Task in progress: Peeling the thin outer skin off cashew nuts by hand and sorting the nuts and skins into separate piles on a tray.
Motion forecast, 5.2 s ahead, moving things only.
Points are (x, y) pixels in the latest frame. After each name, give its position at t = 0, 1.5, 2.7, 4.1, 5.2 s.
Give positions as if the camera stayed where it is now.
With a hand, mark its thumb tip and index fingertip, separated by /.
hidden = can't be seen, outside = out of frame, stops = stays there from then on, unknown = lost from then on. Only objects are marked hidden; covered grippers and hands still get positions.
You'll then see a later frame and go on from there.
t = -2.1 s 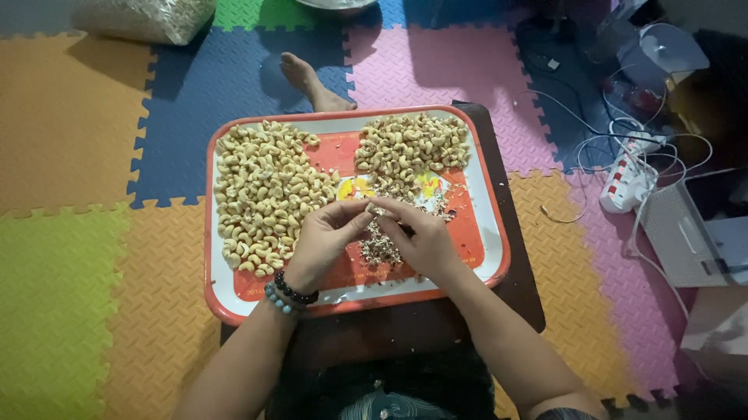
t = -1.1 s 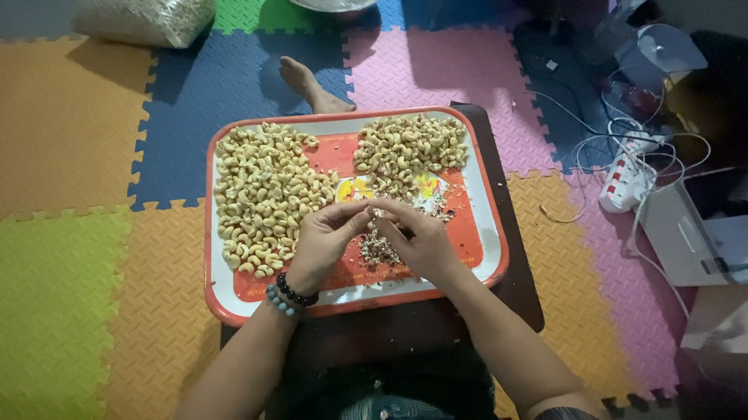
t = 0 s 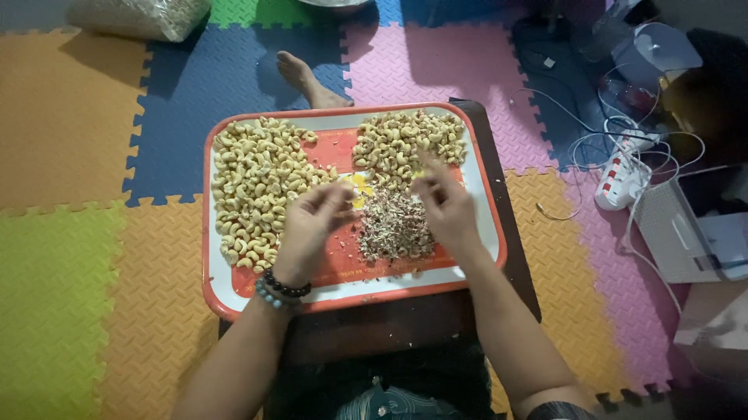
small black-handled peeling knife: hidden (416, 211) (419, 205) (407, 230) (415, 219)
left hand: (341, 187)/(345, 182) (370, 210)/(375, 198) (366, 208)/(372, 202) (371, 213)/(373, 201) (370, 213)/(372, 194)
right hand: (418, 178)/(414, 153) (382, 215)/(393, 172) (388, 211)/(399, 172) (382, 217)/(373, 198) (394, 209)/(384, 198)

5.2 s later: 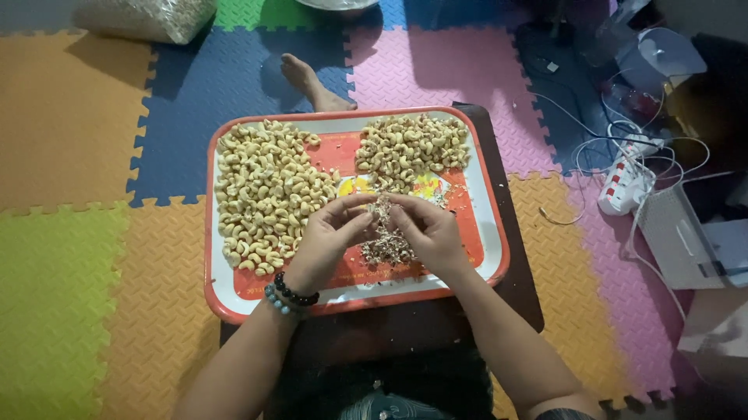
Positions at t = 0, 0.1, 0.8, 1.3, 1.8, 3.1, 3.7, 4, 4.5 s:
small black-handled peeling knife: (416, 222) (413, 222) (411, 227) (410, 229) (413, 228) (471, 228) (410, 217) (408, 226) (407, 227)
left hand: (371, 215)/(373, 196) (369, 212)/(371, 195) (362, 203)/(369, 207) (371, 211)/(376, 218) (368, 208)/(368, 197) (333, 195)/(334, 183) (374, 212)/(377, 207) (366, 204)/(369, 200) (365, 207)/(370, 203)
right hand: (395, 211)/(385, 200) (390, 215)/(385, 200) (388, 219)/(378, 201) (385, 220)/(374, 209) (388, 220)/(380, 201) (414, 195)/(417, 162) (377, 219)/(384, 181) (386, 214)/(378, 193) (386, 215)/(377, 197)

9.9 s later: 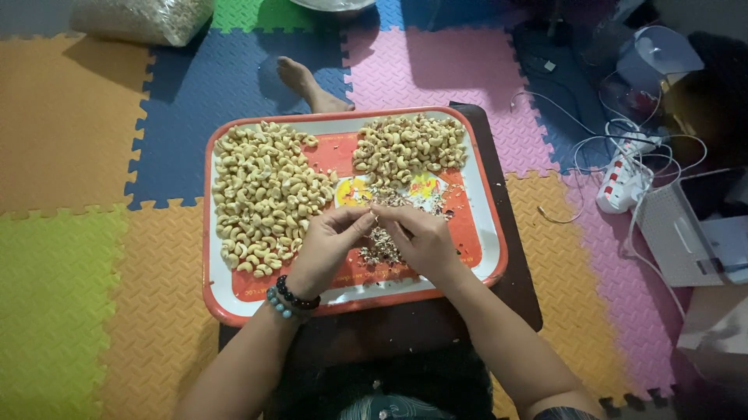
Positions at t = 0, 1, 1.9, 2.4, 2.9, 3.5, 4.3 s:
small black-handled peeling knife: (406, 231) (404, 231) (467, 226) (409, 220) (407, 228) stops
cashew nut: (372, 210) (367, 208) (347, 191) hidden hidden hidden hidden
cashew nut: hidden hidden hidden (382, 218) (367, 206) stops
left hand: (372, 215)/(375, 211) (365, 209)/(369, 209) (345, 203)/(347, 186) (381, 220)/(384, 208) (359, 207)/(365, 200) (360, 211)/(365, 197) (365, 215)/(367, 200)
right hand: (387, 215)/(374, 207) (383, 219)/(372, 206) (408, 196)/(408, 183) (382, 223)/(381, 193) (385, 217)/(373, 202) stops

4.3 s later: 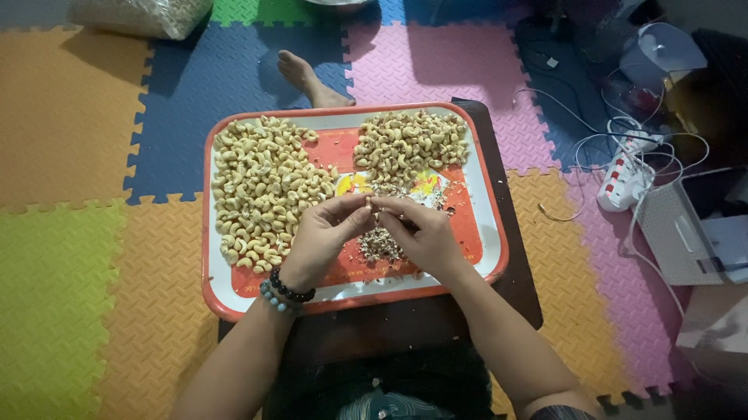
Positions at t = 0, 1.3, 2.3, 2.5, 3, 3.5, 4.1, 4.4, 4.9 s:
small black-handled peeling knife: (408, 224) (412, 221) (409, 223) (409, 224) (410, 222) (410, 223) (409, 227) (448, 235) (406, 222)

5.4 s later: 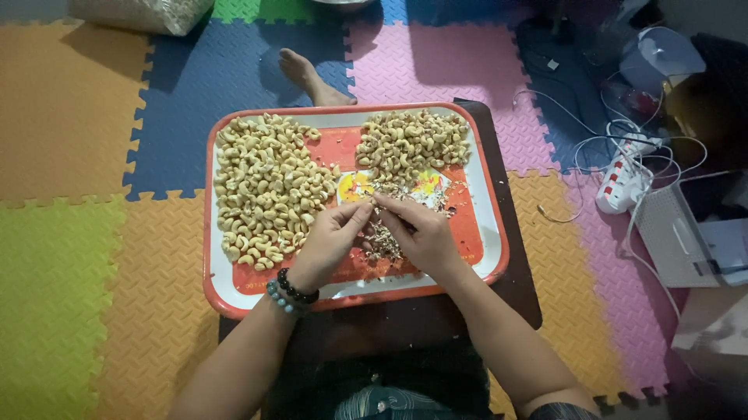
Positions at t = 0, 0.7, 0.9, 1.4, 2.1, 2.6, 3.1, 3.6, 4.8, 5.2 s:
small black-handled peeling knife: (407, 225) (411, 226) (413, 226) (471, 227) (476, 222) (437, 200) (431, 203) (417, 222) (411, 227) (410, 225)
cashew nut: hidden hidden hidden hidden hidden (410, 194) (378, 200) stops
left hand: (367, 207)/(380, 212) (366, 208)/(378, 210) (369, 211)/(381, 216) (308, 185)/(302, 162) (356, 215)/(352, 193) (376, 217)/(382, 196) (372, 209)/(376, 195) (374, 207)/(374, 203) (365, 203)/(373, 190) (371, 211)/(375, 194)
right hand: (384, 211)/(374, 195) (386, 213)/(379, 201) (387, 214)/(380, 207) (408, 187)/(412, 163) (426, 195)/(428, 188) (405, 199)/(409, 176) (416, 191)/(413, 162) (392, 213)/(382, 194) (387, 216)/(379, 203) (385, 216)/(377, 193)

